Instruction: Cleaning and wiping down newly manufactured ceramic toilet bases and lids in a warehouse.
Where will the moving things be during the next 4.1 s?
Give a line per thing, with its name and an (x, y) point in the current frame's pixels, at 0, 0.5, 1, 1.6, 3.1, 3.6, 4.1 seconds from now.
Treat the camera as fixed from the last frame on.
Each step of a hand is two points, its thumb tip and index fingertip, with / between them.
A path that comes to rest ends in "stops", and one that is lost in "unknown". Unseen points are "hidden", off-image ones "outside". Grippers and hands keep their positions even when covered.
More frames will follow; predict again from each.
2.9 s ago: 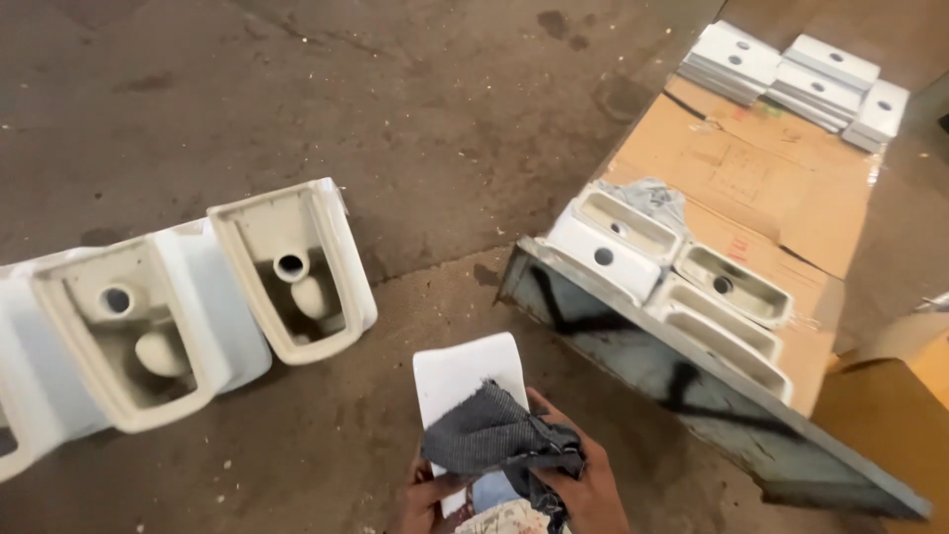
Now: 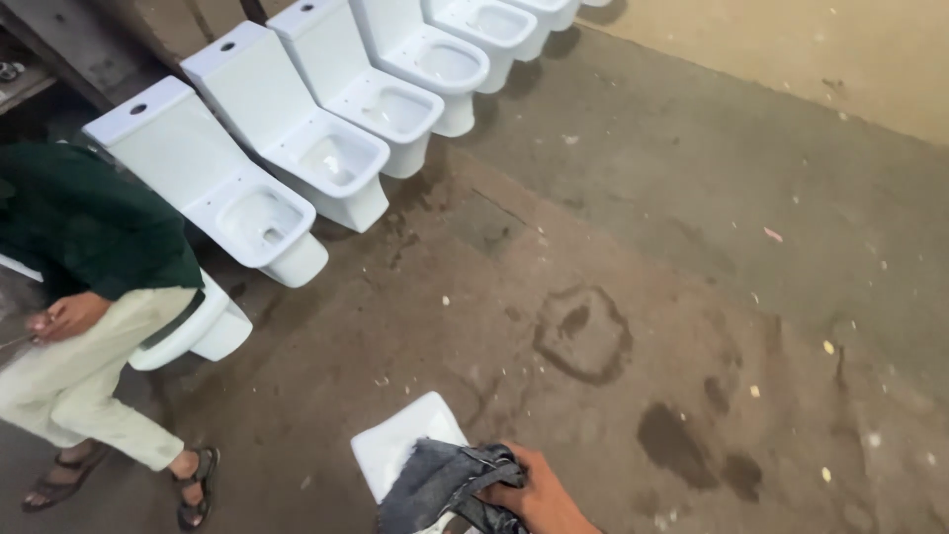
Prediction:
white notched ceramic slab: hidden (206, 114) (199, 44) (226, 32) (185, 24) hidden hidden
dark grey cloth: (445, 482) (318, 246) (279, 123) (244, 48) (225, 159) (287, 263) (379, 420)
right hand: (483, 499)/(472, 468) (339, 254)/(336, 238) (296, 122)/(298, 120) (257, 46)/(256, 43) (215, 134)/(209, 143) unknown

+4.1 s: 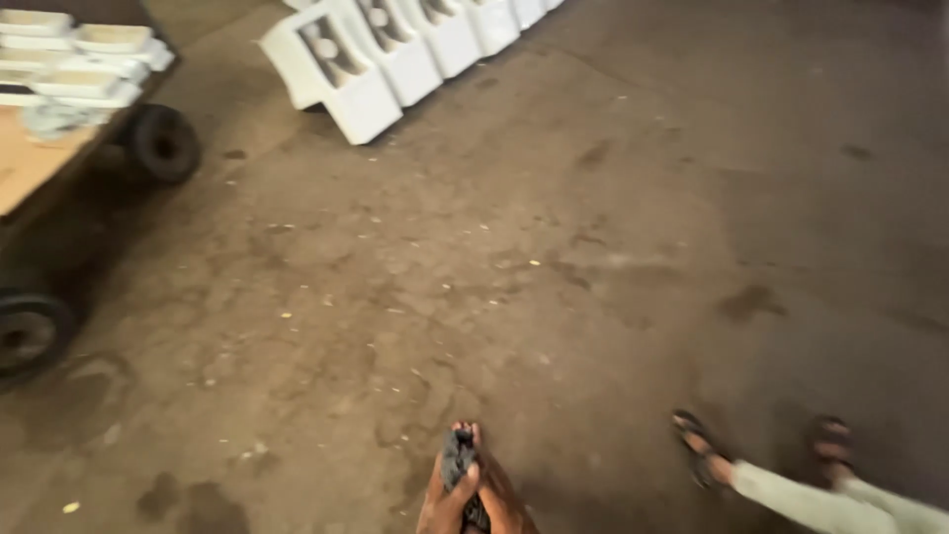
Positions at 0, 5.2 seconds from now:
dark grey cloth: (463, 472) outside
left hand: (472, 472)/(461, 440) outside

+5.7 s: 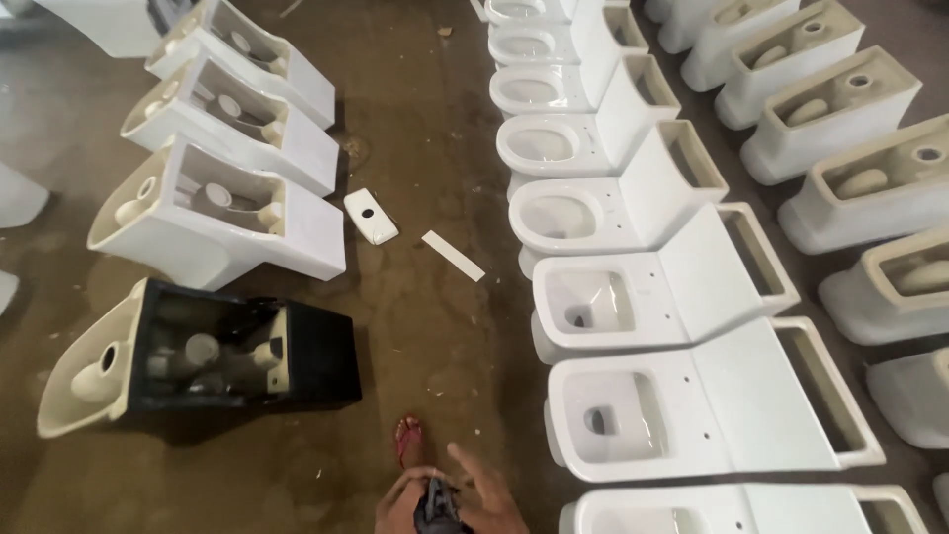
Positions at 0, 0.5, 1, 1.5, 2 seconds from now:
dark grey cloth: (437, 507) (443, 283) (464, 141) (441, 13) outside
left hand: (395, 491)/(424, 476) (437, 264)/(442, 273) (452, 140)/(458, 146) (443, 1)/(443, 10) outside
right hand: (455, 499)/(453, 456) (460, 272)/(454, 262) (471, 128)/(477, 130) unknown

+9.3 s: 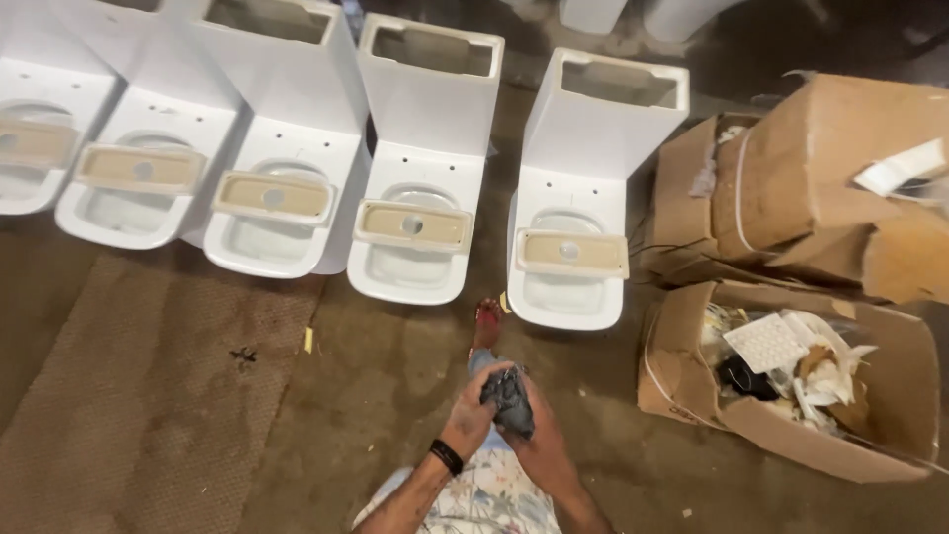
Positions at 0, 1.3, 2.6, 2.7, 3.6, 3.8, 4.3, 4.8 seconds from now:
dark grey cloth: (507, 400) (539, 188) stops
ceramic tank lid with hole: (572, 252) (473, 258) (397, 300) (396, 308) hidden hidden (373, 256) (373, 256)
ceramic tank lid with hole: (414, 225) (414, 225) (407, 248) (405, 252) (349, 210) stops
ceramic tank lid with hole: (273, 197) (273, 197) (273, 197) (273, 197) (273, 197) (270, 191) (261, 200) (273, 220)
left hand: (489, 402)/(502, 367) (465, 248)/(469, 246) (404, 289)/(410, 289) (397, 301)/(418, 299) (301, 253)/(311, 258) (299, 249)/(299, 251) (283, 217)/(284, 225) (304, 240)/(306, 254)
right hand: (501, 423)/(518, 370) (466, 232)/(476, 246) (417, 281)/(414, 263) (411, 284)/(408, 264) (333, 238)/(336, 223) (295, 231)/(284, 200) (280, 211)/(298, 206) (289, 226)/(307, 216)

